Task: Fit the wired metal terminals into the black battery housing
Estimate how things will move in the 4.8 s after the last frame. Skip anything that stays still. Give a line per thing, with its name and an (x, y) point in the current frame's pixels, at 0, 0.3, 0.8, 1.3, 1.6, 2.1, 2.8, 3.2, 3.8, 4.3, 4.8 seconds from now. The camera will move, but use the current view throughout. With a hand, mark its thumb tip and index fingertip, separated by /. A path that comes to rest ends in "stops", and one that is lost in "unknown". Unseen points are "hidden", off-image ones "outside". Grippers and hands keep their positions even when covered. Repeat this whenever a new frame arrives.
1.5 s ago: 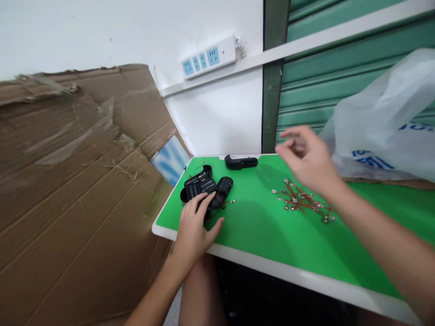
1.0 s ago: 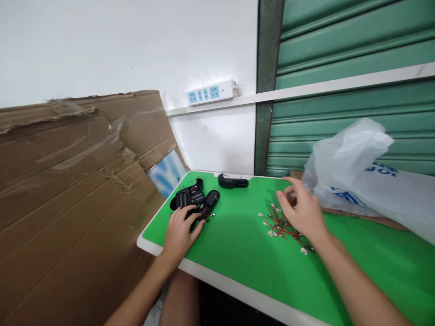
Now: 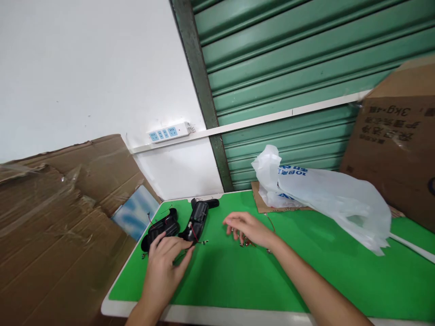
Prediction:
black battery housing with red wire: (196, 220) (226, 219) (236, 210) (233, 212) (237, 211) (239, 223) (246, 212) (229, 208) (245, 234) (239, 218) (240, 219)
black wire with metal terminals: (181, 261) (181, 261) (181, 257) (190, 237) (204, 226) (191, 232) stops
left hand: (191, 250)/(192, 247) (224, 247)/(228, 242) (183, 257)/(183, 250) (187, 241)/(188, 243) (200, 229)/(202, 230) (224, 209)/(223, 201) (236, 218)/(230, 212) (235, 214)/(227, 206) (228, 215)/(247, 222) (224, 206)/(234, 203) (229, 214)/(232, 203)
right hand: (226, 220)/(226, 227) (225, 227)/(222, 223) (233, 214)/(232, 209) (234, 218)/(231, 210) (239, 216)/(236, 206) (235, 224)/(232, 222) (239, 202)/(243, 204) (233, 211)/(234, 210) (239, 210)/(239, 211) (234, 209)/(242, 209) (235, 213)/(234, 211)

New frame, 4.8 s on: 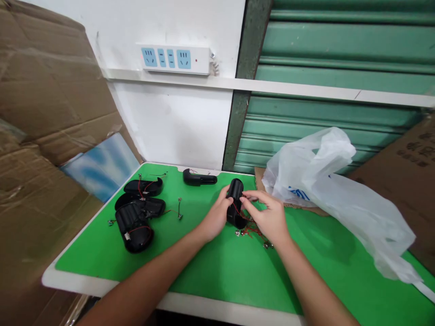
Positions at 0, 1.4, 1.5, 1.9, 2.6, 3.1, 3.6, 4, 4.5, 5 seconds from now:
right hand: (243, 200)/(242, 196) (242, 204)/(241, 185) (242, 203)/(241, 184) (242, 204)/(241, 184) (242, 205)/(238, 191) (241, 205)/(236, 193) (240, 204)/(235, 196) (239, 203)/(237, 205) (240, 204)/(239, 209) (241, 204)/(239, 210)

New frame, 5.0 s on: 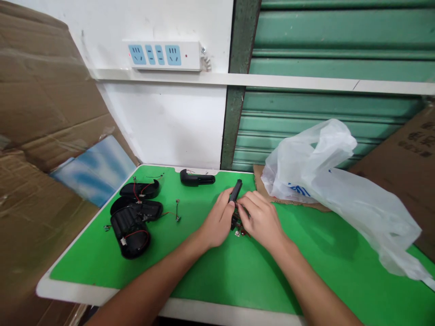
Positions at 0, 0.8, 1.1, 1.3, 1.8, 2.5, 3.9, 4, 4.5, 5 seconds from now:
black battery housing with red wire: (235, 201) (235, 202) (237, 208) (238, 209) (238, 211) (237, 210) (234, 209) (236, 209) (233, 209) (232, 206)
left hand: (233, 200)/(240, 189) (232, 193)/(239, 188) (236, 198)/(242, 188) (241, 204)/(245, 189) (242, 208)/(245, 192) (239, 207)/(243, 194) (241, 207)/(240, 192) (240, 208)/(240, 192) (235, 205)/(237, 193) (235, 201)/(234, 188)
right hand: (239, 204)/(238, 210) (242, 199)/(239, 198) (242, 204)/(248, 173) (243, 206)/(242, 177) (240, 209)/(241, 185) (238, 208)/(240, 186) (238, 201)/(240, 183) (239, 200)/(240, 183) (237, 200)/(237, 189) (242, 194)/(238, 188)

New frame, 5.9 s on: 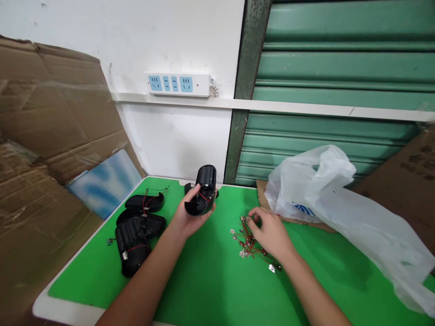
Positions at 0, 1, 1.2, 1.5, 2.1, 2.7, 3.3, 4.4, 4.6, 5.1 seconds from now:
black battery housing with red wire: (202, 191) (225, 211) (226, 212) (226, 213) (226, 213) (229, 216) (231, 219) (233, 222) stops
left hand: (203, 185)/(210, 185) (231, 204)/(230, 208) (231, 204)/(230, 208) (231, 204)/(230, 208) (231, 205)/(230, 208) (235, 208)/(233, 210) (237, 210)/(235, 213) (238, 213)/(237, 215) stops
right hand: (249, 217)/(249, 219) (249, 223)/(243, 218) (250, 226)/(243, 220) (250, 226)/(244, 222) (246, 215)/(247, 216) (245, 214)/(243, 209) (245, 219)/(238, 218) (243, 220)/(239, 214) stops

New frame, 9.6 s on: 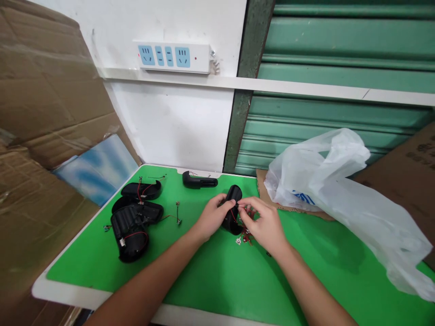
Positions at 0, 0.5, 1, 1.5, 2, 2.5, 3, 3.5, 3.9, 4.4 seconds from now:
red wire with metal terminals: (240, 216) (240, 215) (239, 217) (239, 218) (241, 219) (241, 217) (242, 217) (241, 217) (242, 218) (243, 224)
left hand: (237, 201)/(236, 203) (237, 200)/(235, 203) (236, 200)/(234, 203) (237, 204)/(235, 206) (237, 205)/(236, 207) (238, 202)/(235, 200) (237, 201)/(236, 199) (237, 202)/(239, 192) (234, 196)/(237, 191) (245, 208)/(241, 188)
right hand: (242, 208)/(238, 206) (241, 208)/(239, 211) (240, 209)/(237, 212) (241, 211)/(239, 215) (241, 211)/(240, 216) (243, 210)/(240, 213) (244, 210)/(241, 214) (244, 210)/(242, 214) (257, 197)/(249, 190) (243, 211)/(245, 184)

